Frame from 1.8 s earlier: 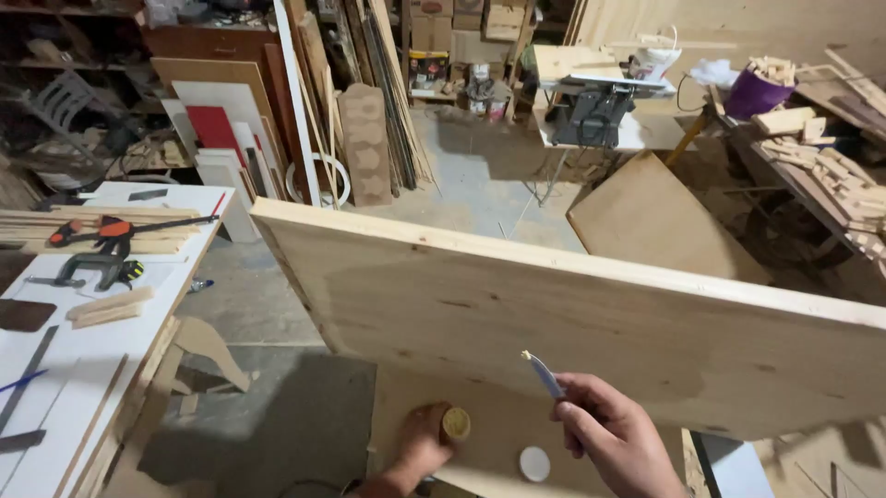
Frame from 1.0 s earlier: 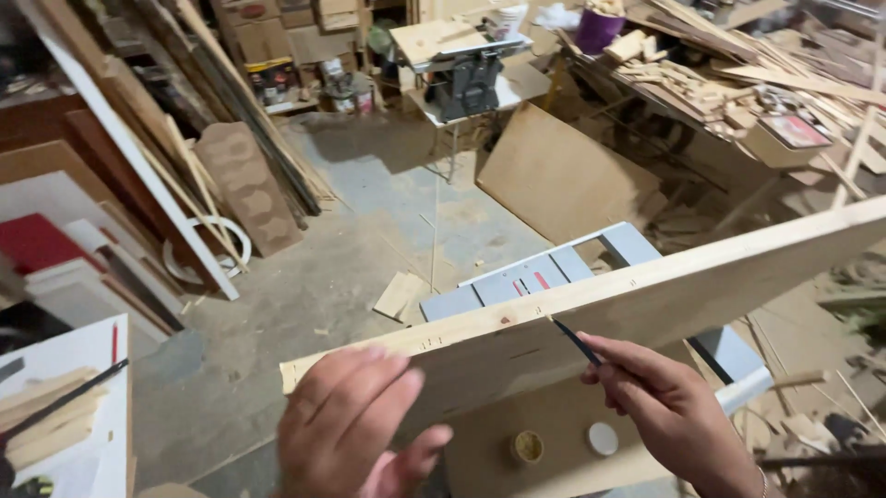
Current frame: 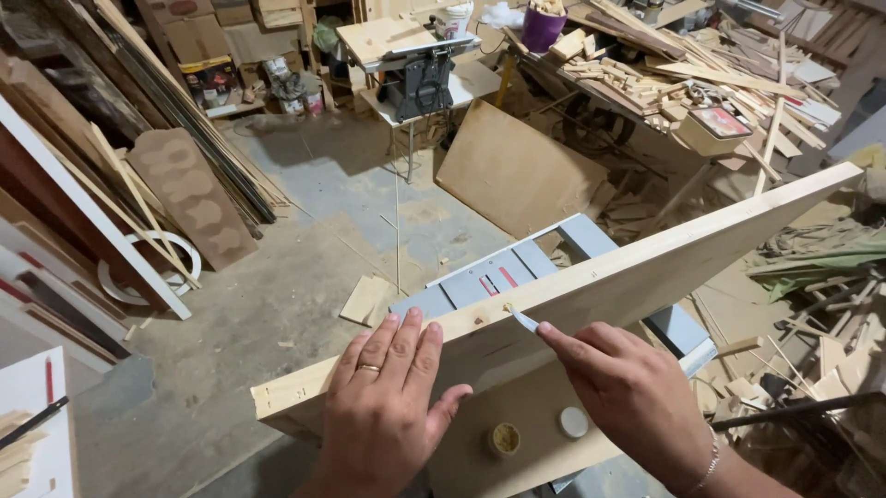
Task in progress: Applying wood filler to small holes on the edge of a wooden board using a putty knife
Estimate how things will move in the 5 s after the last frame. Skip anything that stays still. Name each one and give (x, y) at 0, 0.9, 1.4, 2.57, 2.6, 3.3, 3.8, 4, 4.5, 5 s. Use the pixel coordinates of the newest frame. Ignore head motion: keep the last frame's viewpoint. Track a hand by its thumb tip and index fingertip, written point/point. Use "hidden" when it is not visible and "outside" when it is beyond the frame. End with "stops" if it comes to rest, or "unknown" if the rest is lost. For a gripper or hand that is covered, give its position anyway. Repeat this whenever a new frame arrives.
small metal putty knife: (529, 324) (531, 320) (533, 314) (522, 324) (522, 325) (604, 286) stops
right hand: (567, 356)/(539, 325) (578, 352)/(546, 323) (578, 345)/(546, 316) (568, 351)/(537, 322) (568, 351)/(537, 322) (634, 323)/(617, 295) (640, 330)/(621, 299) (637, 326)/(617, 297) (645, 316)/(623, 291) (643, 318)/(620, 289)

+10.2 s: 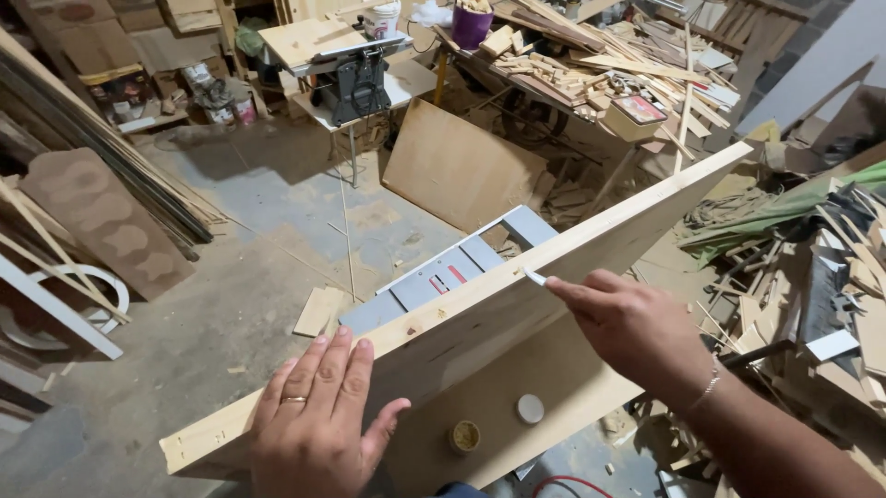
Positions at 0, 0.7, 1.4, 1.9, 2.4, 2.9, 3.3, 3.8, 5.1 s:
small metal putty knife: (537, 278) (539, 279) (537, 285) (535, 280) (539, 283) (513, 358) (474, 311) (455, 320) (459, 325)
right hand: (571, 304)/(546, 280) (574, 305)/(547, 279) (574, 309)/(546, 286) (571, 304)/(547, 282) (576, 305)/(550, 285) (562, 375)/(523, 356) (520, 342)/(482, 308) (507, 351)/(466, 322) (512, 348)/(467, 323)

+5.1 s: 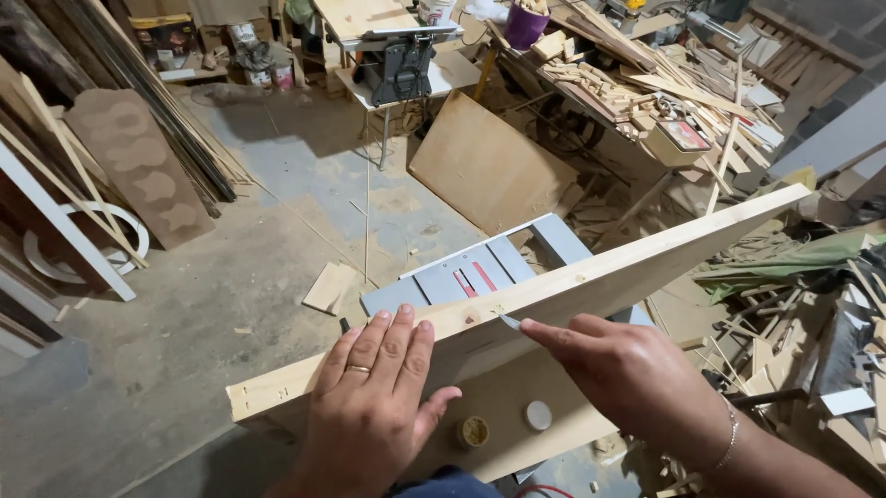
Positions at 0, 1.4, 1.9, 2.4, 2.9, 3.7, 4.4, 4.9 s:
right hand: (562, 353)/(520, 321) (551, 332)/(513, 313) (566, 335)/(524, 310) (561, 333)/(522, 310) (569, 334)/(527, 314) (567, 326)/(530, 312) (563, 317)/(525, 306) (556, 318)/(521, 306)

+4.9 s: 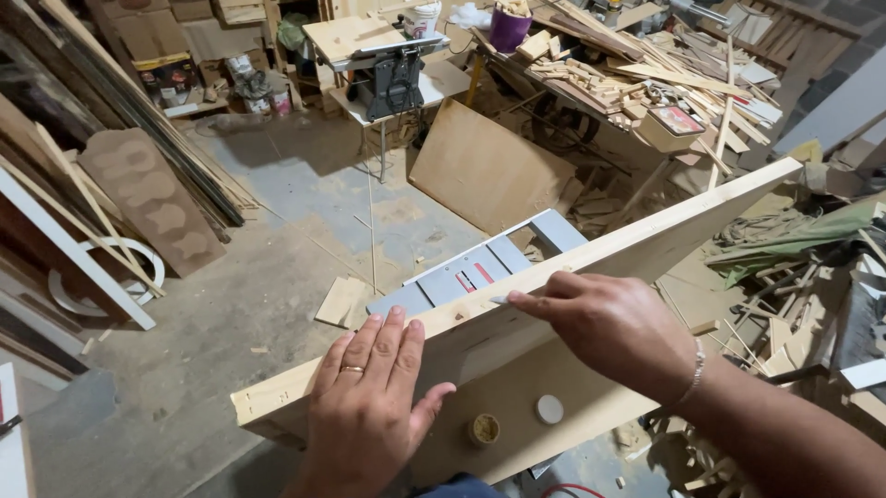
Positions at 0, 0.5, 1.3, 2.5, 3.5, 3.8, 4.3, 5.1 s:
small metal putty knife: (501, 299) (498, 304) (488, 301) (507, 332) (571, 264) (583, 269) (587, 264) (577, 273)
left hand: (454, 378)/(417, 325) (453, 374)/(417, 320) (451, 373)/(415, 318) (454, 373)/(416, 318) (546, 338)/(531, 263) (557, 334)/(534, 265) (557, 339)/(535, 267) (560, 344)/(536, 272)
right hand: (540, 305)/(506, 297) (538, 311)/(501, 302) (534, 309)/(496, 301) (549, 340)/(515, 328) (610, 274)/(582, 261) (627, 272)/(590, 268) (625, 267)/(591, 264) (615, 272)/(585, 276)

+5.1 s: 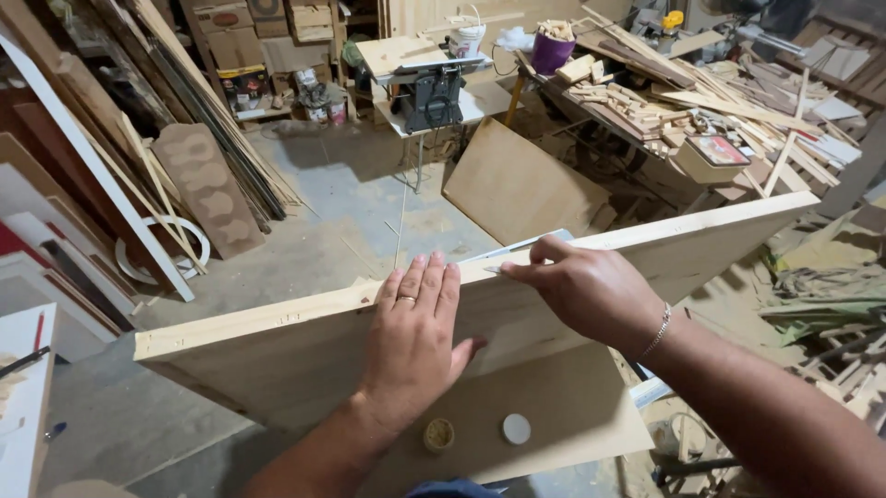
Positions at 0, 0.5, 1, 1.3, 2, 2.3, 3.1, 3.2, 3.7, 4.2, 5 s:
small metal putty knife: (494, 270) (512, 273) (501, 273) (539, 306) (470, 440) (470, 441) (461, 435) (461, 431) (464, 456) (454, 456) (461, 405)
small jar of yellow wood filler: (439, 434) (439, 434) (439, 434) (439, 434) (439, 434) (439, 434) (439, 433) (439, 436) (440, 464) (438, 466) (441, 415)
left hand: (480, 343)/(454, 264) (482, 349)/(459, 268) (480, 346)/(457, 267) (487, 336)/(455, 269) (461, 376)/(450, 341) (430, 452)/(411, 427) (447, 451)/(435, 412) (451, 458)/(436, 429) outside/(444, 449) outside/(442, 446) (456, 450)/(440, 390)
right hand: (531, 274)/(503, 274) (548, 277)/(520, 275) (542, 279)/(511, 277) (576, 328)/(553, 311) (483, 449)/(475, 443) (482, 451)/(474, 441) (472, 439)/(465, 435) (473, 434)/(465, 430) (476, 463)/(481, 464) (462, 456)/(486, 467) (469, 417)/(474, 412)

